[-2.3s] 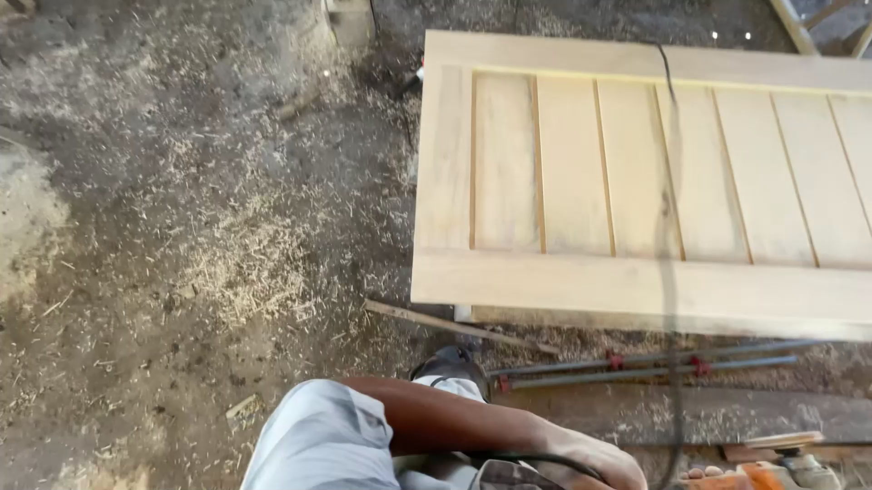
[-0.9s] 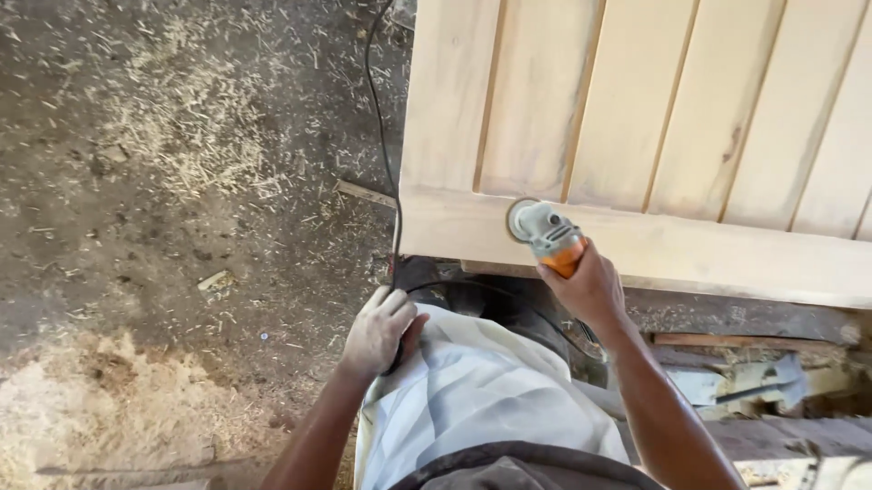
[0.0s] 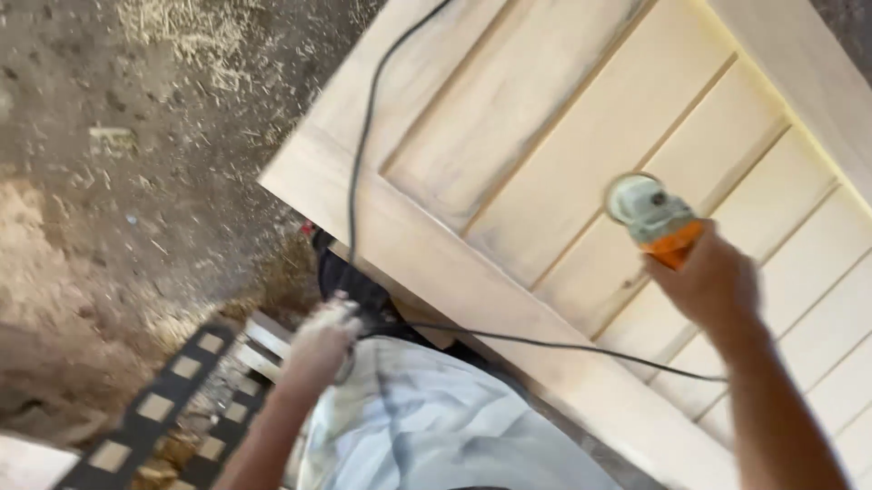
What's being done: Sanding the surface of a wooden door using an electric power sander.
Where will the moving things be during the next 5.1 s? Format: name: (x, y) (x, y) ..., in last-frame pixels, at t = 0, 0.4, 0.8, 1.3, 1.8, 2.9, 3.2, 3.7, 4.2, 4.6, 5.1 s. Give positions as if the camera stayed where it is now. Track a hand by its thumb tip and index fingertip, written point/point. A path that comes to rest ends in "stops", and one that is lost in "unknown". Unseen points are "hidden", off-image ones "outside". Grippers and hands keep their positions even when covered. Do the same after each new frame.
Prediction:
orange and gray power sander: (670, 241) (521, 195) (453, 183) (443, 179) (487, 213) (498, 224) (481, 208) (454, 187) (520, 240) (503, 228) (470, 202)
black power cord: (353, 197) (361, 138) stops
left hand: (342, 331)/(348, 319) (376, 259)/(371, 251) (441, 200)/(458, 201) (426, 180)/(453, 191) (476, 212)/(491, 220) (488, 225)/(499, 232) (472, 211)/(485, 219) (443, 188)/(461, 205) (516, 241)/(521, 243) (499, 231)/(505, 233) (463, 207)/(476, 213)
right hand: (638, 253)/(685, 229) (510, 212)/(533, 182) (435, 203)/(463, 172) (427, 201)/(455, 172) (478, 231)/(500, 198) (492, 240)/(513, 215) (474, 225)/(497, 201) (446, 204)/(470, 180) (512, 255)/(533, 229) (494, 243)/(516, 216) (465, 219)/(485, 192)

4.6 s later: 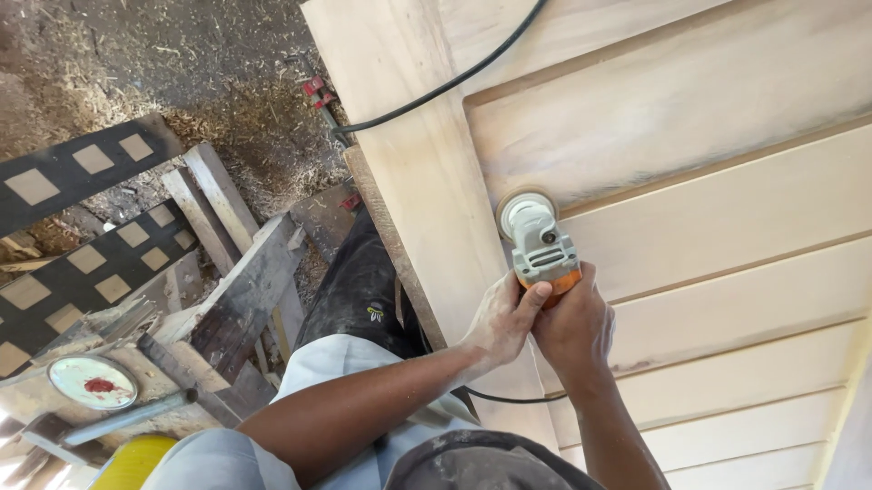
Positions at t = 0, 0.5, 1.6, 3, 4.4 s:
orange and gray power sander: (549, 274) (535, 224) (536, 218) (569, 215) (534, 209)
left hand: (550, 281)/(544, 276) (531, 231)/(529, 236) (536, 224)/(528, 231) (575, 228)/(558, 221) (538, 221)/(530, 213)
right hand: (528, 282)/(569, 266) (519, 239)/(559, 224) (516, 228)/(559, 215) (550, 225)/(588, 215) (527, 217)/(564, 204)

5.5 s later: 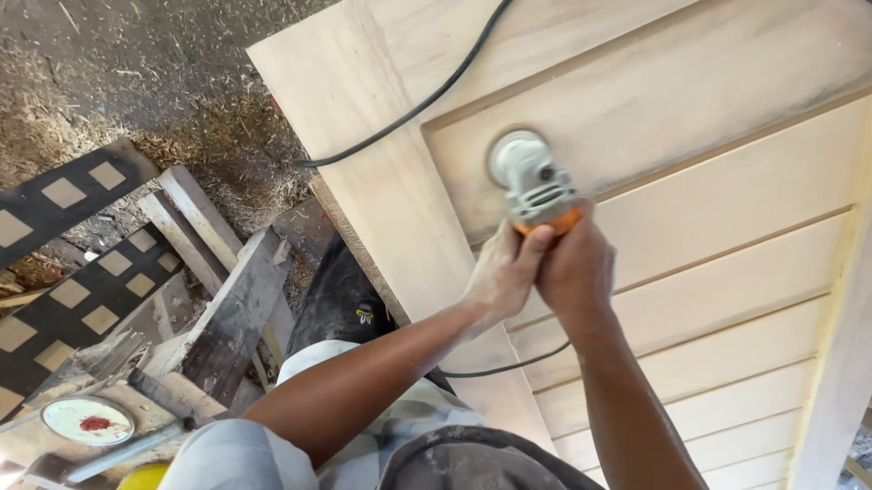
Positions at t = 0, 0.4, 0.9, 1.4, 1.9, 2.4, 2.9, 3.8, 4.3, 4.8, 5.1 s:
orange and gray power sander: (548, 212) (580, 183) (519, 269) (495, 198) (514, 283) (553, 372) (530, 286) (505, 231) (546, 235) (541, 231) (531, 242)
left hand: (549, 229)/(535, 226) (567, 198)/(549, 205) (516, 280)/(515, 256) (490, 215)/(486, 217) (510, 298)/(512, 278) (552, 386)/(550, 358) (532, 308)/(523, 293) (502, 241)/(503, 237) (543, 249)/(533, 243) (535, 245)/(527, 239) (531, 254)/(523, 247)
right hand: (524, 224)/(563, 211) (540, 198)/(586, 187) (512, 274)/(542, 256) (479, 211)/(515, 200) (504, 294)/(538, 280) (539, 377)/(570, 359) (518, 308)/(550, 293) (491, 240)/(527, 222) (522, 246)/(560, 234) (510, 242)/(551, 230) (513, 252)/(551, 238)

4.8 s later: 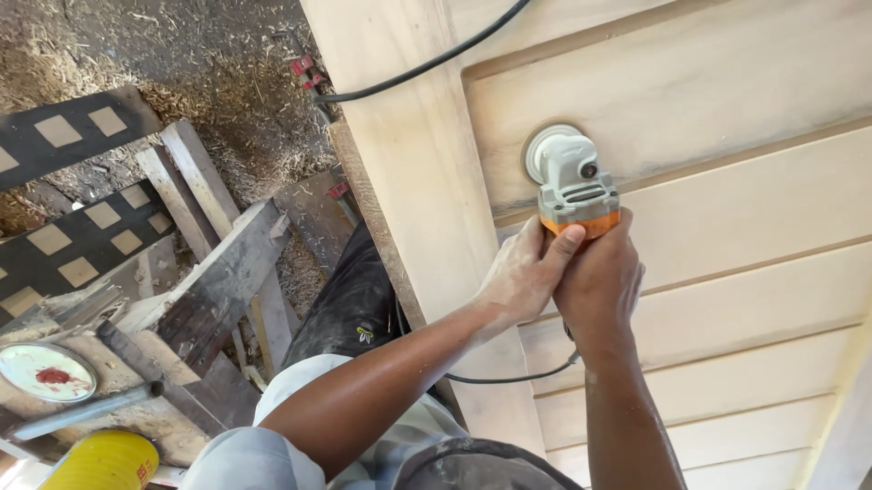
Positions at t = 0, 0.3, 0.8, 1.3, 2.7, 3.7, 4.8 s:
orange and gray power sander: (580, 214) (568, 225) (573, 224) (536, 197) (584, 235) (555, 324) (566, 365)
left hand: (577, 224)/(560, 224) (570, 234)/(554, 232) (571, 234)/(555, 231) (533, 205)/(527, 203) (594, 248)/(569, 248) (561, 341)/(554, 319) (573, 383)/(564, 359)
right hand: (545, 222)/(592, 214) (546, 234)/(589, 225) (547, 232)/(590, 223) (518, 205)/(560, 192) (566, 241)/(600, 238) (538, 331)/(575, 316) (551, 373)/(585, 357)

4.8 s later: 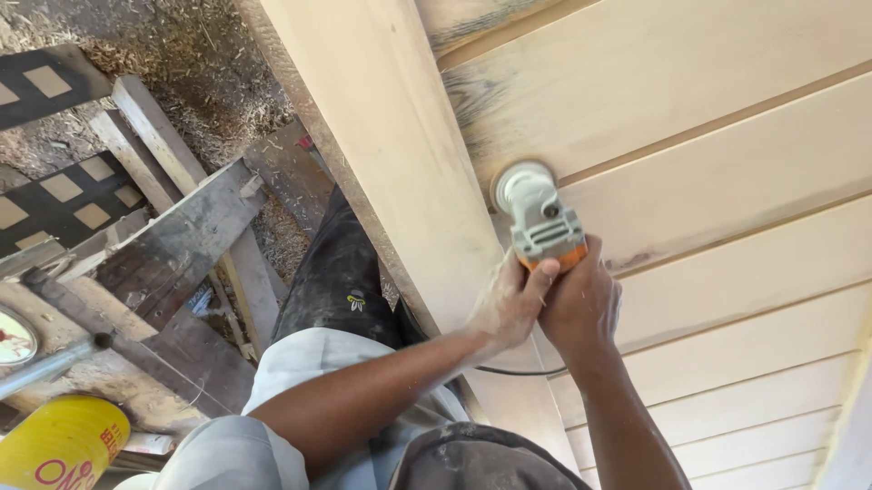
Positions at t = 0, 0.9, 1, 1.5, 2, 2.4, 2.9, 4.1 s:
orange and gray power sander: (550, 248) (539, 195) (540, 168) (579, 118) (585, 133) (543, 229) (514, 146) (561, 314)
left hand: (557, 258)/(550, 245) (539, 202)/(534, 196) (540, 179)/(531, 176) (576, 126)/(560, 142) (581, 148)/(558, 162) (550, 229)/(542, 208) (517, 154)/(513, 152) (567, 334)/(560, 309)
right hand: (535, 261)/(575, 239) (517, 203)/(560, 189) (514, 182)/(559, 168) (541, 140)/(591, 128) (541, 151)/(591, 140) (532, 235)/(573, 216) (499, 163)/(544, 145) (547, 324)/(583, 305)

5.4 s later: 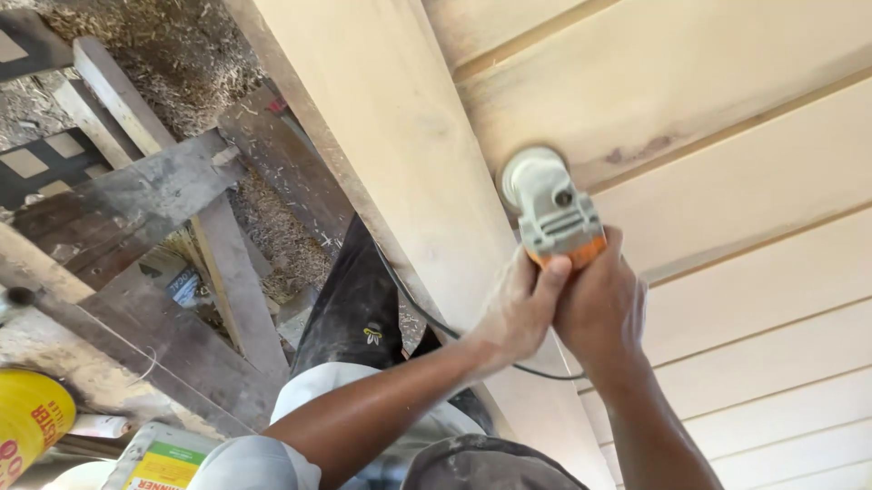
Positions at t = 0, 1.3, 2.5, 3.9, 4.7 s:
orange and gray power sander: (564, 240) (552, 195) (549, 160) (574, 247) (596, 345)
left hand: (561, 252)/(559, 235) (551, 208)/(548, 194) (545, 179)/(547, 168) (574, 272)/(565, 258) (600, 368)/(588, 341)
right hand: (546, 252)/(594, 232) (533, 212)/(579, 191) (536, 183)/(583, 159) (554, 267)/(599, 252) (581, 355)/(619, 337)

